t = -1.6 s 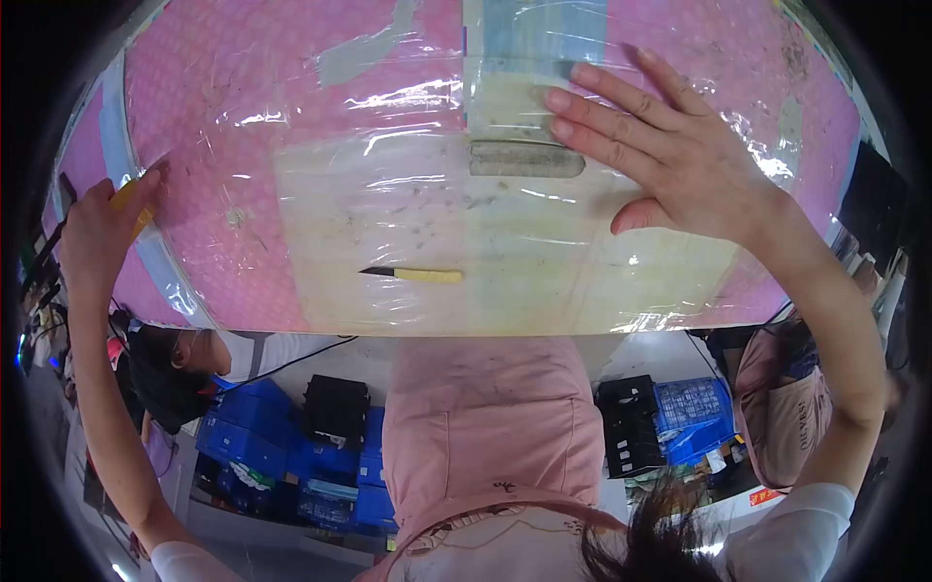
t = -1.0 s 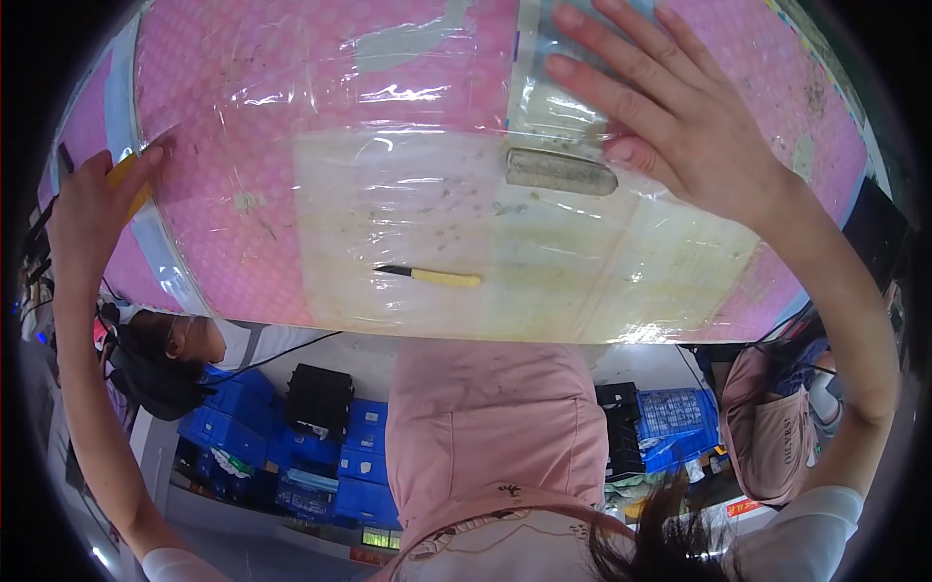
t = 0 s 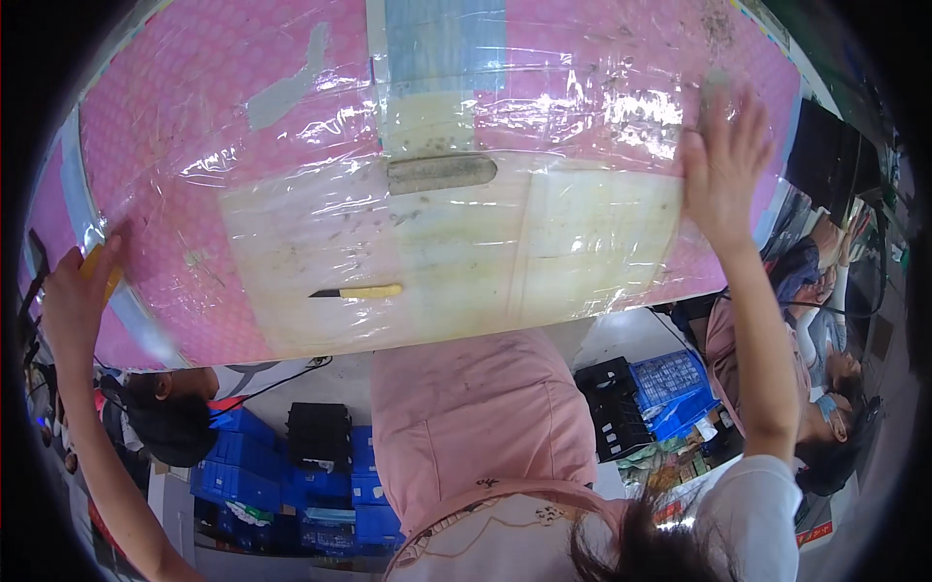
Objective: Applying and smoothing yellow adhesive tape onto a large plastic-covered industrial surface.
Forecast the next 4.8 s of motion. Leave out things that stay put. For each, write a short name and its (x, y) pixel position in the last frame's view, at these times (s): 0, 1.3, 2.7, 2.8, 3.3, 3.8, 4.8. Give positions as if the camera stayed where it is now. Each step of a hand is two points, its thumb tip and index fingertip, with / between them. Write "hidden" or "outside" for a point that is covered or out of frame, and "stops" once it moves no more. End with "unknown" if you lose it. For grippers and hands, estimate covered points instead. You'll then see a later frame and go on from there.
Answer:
small yellow-handled knife: (358, 292) (358, 292) (358, 292) (369, 279) (166, 223) (138, 172) (129, 171)
left hand: (106, 241)/(82, 275) (117, 227)/(82, 264) (129, 241)/(122, 225) (132, 230)/(124, 219) (135, 223)/(128, 216) (134, 235)/(116, 210) (116, 233)/(119, 207)
right hand: (684, 133)/(717, 85) (504, 192)/(473, 77) (334, 301)/(319, 271) (396, 292)/(397, 271) (185, 236)/(190, 208) (152, 173)/(160, 165) (133, 178)/(136, 179)

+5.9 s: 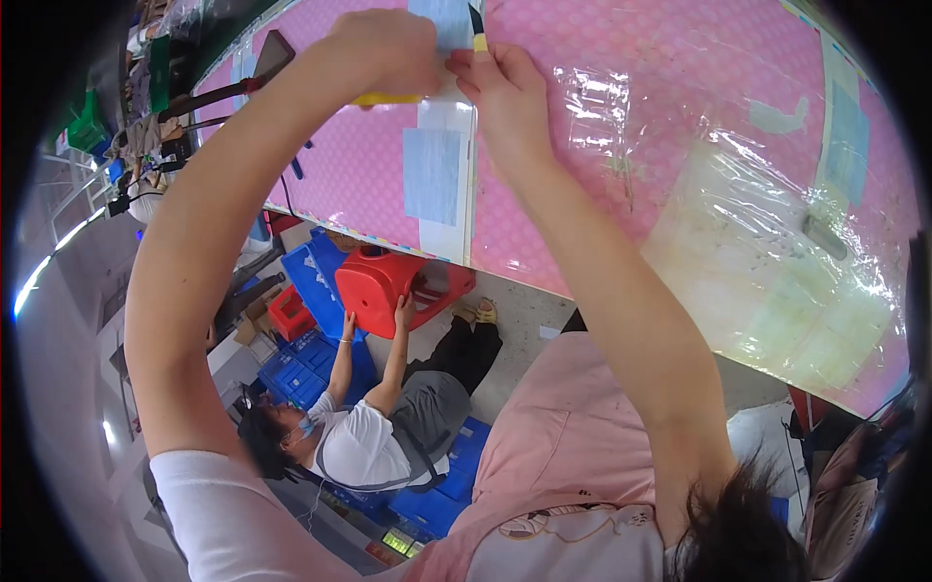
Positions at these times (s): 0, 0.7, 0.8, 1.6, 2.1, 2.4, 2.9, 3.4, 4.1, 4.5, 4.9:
yellow tape roll: (389, 95) (359, 85) (349, 89) (355, 91) (306, 94) (322, 239) (477, 346) (508, 359) (573, 373) (634, 386) (681, 393)
small yellow-handled knife: (479, 39) (473, 35) (474, 35) (463, 82) (508, 37) outside stops
left hand: (427, 88)/(400, 63) (407, 88)/(397, 69) (411, 84)/(395, 70) (411, 77)/(407, 75) (347, 84)/(345, 80) (343, 217)/(337, 210) (508, 367)/(503, 355) (530, 377)/(527, 368) (592, 394)/(589, 383) (654, 412)/(651, 402) (704, 421)/(700, 411)
right hand: (476, 45)/(464, 48) (470, 45)/(457, 49) (470, 45)/(458, 48) (465, 83)/(475, 94) (519, 48)/(530, 54) (562, 8)/outside (440, 160)/(463, 76) (575, 153)/(646, 94) (658, 170)/(758, 150) (768, 262)/(783, 198) (832, 325)/(851, 247)

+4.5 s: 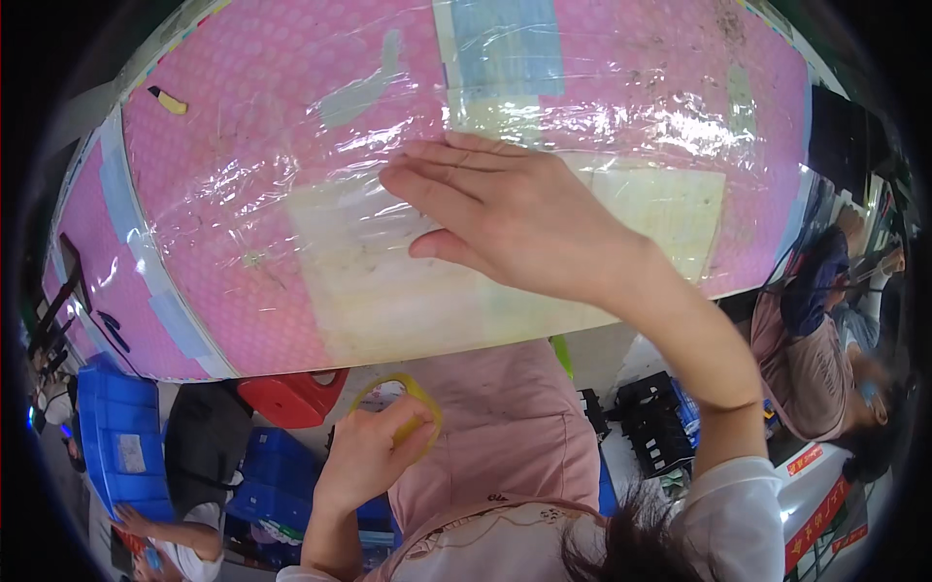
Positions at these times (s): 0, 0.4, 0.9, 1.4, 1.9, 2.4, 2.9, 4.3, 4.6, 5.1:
yellow tape roll: (396, 416) (445, 403) (472, 413) (474, 420) (444, 429) (430, 431) (438, 422) (461, 403) stops
left hand: (431, 429)/(424, 422) (489, 417)/(479, 410) (517, 426)/(509, 419) (515, 433)/(509, 427) (477, 442)/(472, 434) (461, 448)/(455, 439) (473, 440)/(466, 432) (500, 422)/(497, 413) (500, 422)/(497, 413) (494, 420)/(488, 413)
right hand: (425, 253)/(406, 172) (603, 249)/(582, 144) (565, 328)/(572, 207) (593, 350)/(578, 328) (567, 538)/(530, 535) (531, 535)/(470, 517) (562, 227)/(576, 149) unknown

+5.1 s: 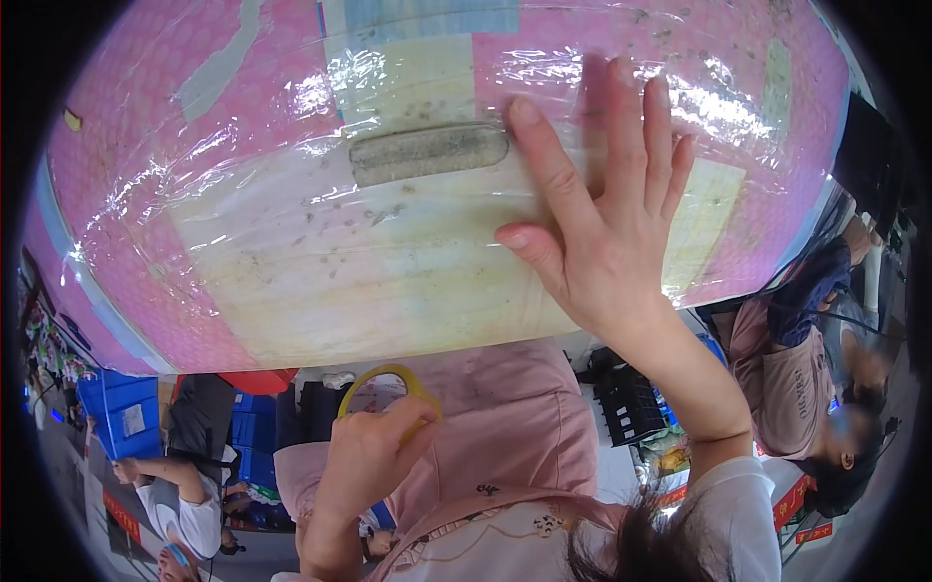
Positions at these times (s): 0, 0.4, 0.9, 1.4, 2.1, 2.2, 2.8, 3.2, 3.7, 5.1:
yellow tape roll: (390, 407) (396, 408) (399, 407) (407, 408) (451, 423) (465, 429) (446, 431) (422, 435) (449, 418) (554, 387)
left hand: (432, 429)/(425, 422) (442, 429)/(436, 423) (456, 425)/(443, 418) (462, 421)/(449, 415) (475, 432)/(466, 421) (469, 428)/(462, 417) (449, 425)/(446, 405) (435, 430)/(429, 405) (470, 436)/(441, 384) (564, 342)/(559, 307)
right hand: (491, 235)/(515, 111) (492, 238)/(507, 120) (623, 119)/(553, 77) (637, 153)/(553, 112) (584, 307)/(571, 263) (568, 373)/(576, 365) (514, 411)/(515, 377) (450, 424)/(451, 418) (567, 406)/(569, 403) (515, 6)/outside

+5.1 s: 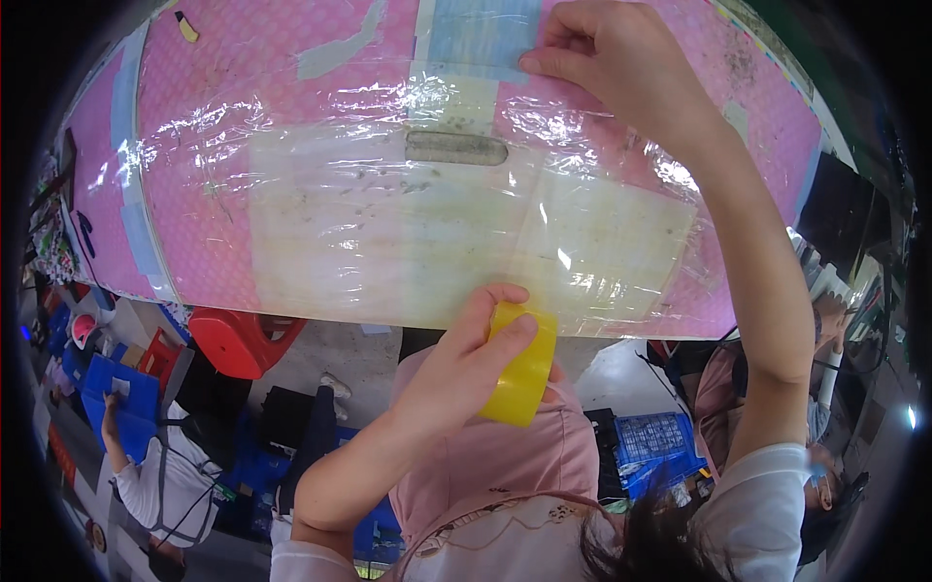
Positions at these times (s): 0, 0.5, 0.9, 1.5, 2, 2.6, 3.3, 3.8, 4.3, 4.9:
yellow tape roll: (517, 364) (513, 367) (502, 363) (502, 360) (512, 356) (502, 351) (501, 350) (516, 345) (552, 329) (514, 344)
small yellow-handled knife: (186, 28) (186, 28) (186, 28) (186, 28) (186, 28) (186, 28) (186, 28) (186, 28) (186, 28) (507, 101)
left hand: (530, 320)/(530, 300) (531, 314)/(530, 299) (518, 307)/(516, 297) (517, 290)/(515, 299) (528, 286)/(524, 295) (516, 278)/(520, 293) (517, 278)/(514, 283) (527, 275)/(525, 271) (556, 266)/(567, 267) (514, 270)/(524, 273)
right hand: (533, 71)/(555, 64) (527, 76)/(553, 66) (511, 83)/(543, 63) (518, 81)/(557, 20) (529, 158)/(524, 125) (500, 211)/(507, 152) (527, 157)/(508, 82) (527, 187)/(525, 117) (248, 12)/(268, 2) (534, 125)/(524, 106)

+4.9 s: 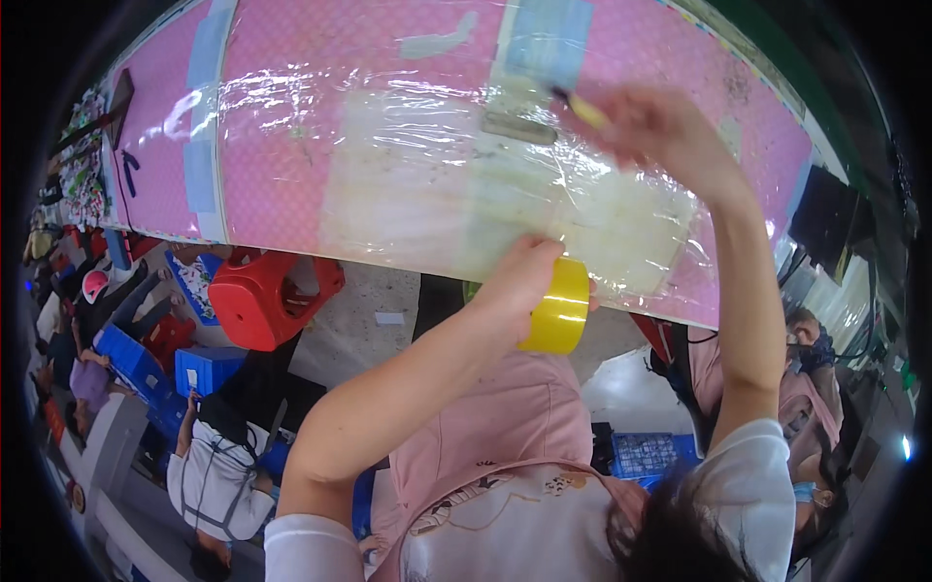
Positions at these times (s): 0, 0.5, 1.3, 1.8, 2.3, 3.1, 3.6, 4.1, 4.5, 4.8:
yellow tape roll: (555, 306) (538, 308) (534, 307) (535, 309) (539, 313) (484, 376) (481, 380) (472, 370) (406, 360) (381, 356)
small yellow-handled knife: (582, 108) (608, 215) (596, 225) hidden hidden (664, 67) (664, 67) (664, 67) (664, 67) hidden
left hand: (560, 242)/(566, 248) (552, 241)/(556, 254) (551, 244)/(556, 258) (554, 246)/(555, 258) (557, 249)/(555, 258) (497, 330)/(489, 335) (488, 340)/(481, 344) (482, 333)/(474, 339) (419, 330)/(415, 333) (396, 328)/(391, 330)
right hand: (595, 127)/(586, 114) (602, 214)/(600, 211) (593, 221)/(595, 222) (640, 86)/(645, 89) (562, 221)/(568, 210) (580, 171)/(598, 123) (529, 329)/(522, 258) (510, 217)/(558, 124) (546, 212)/(600, 164) (579, 179)/(633, 143)

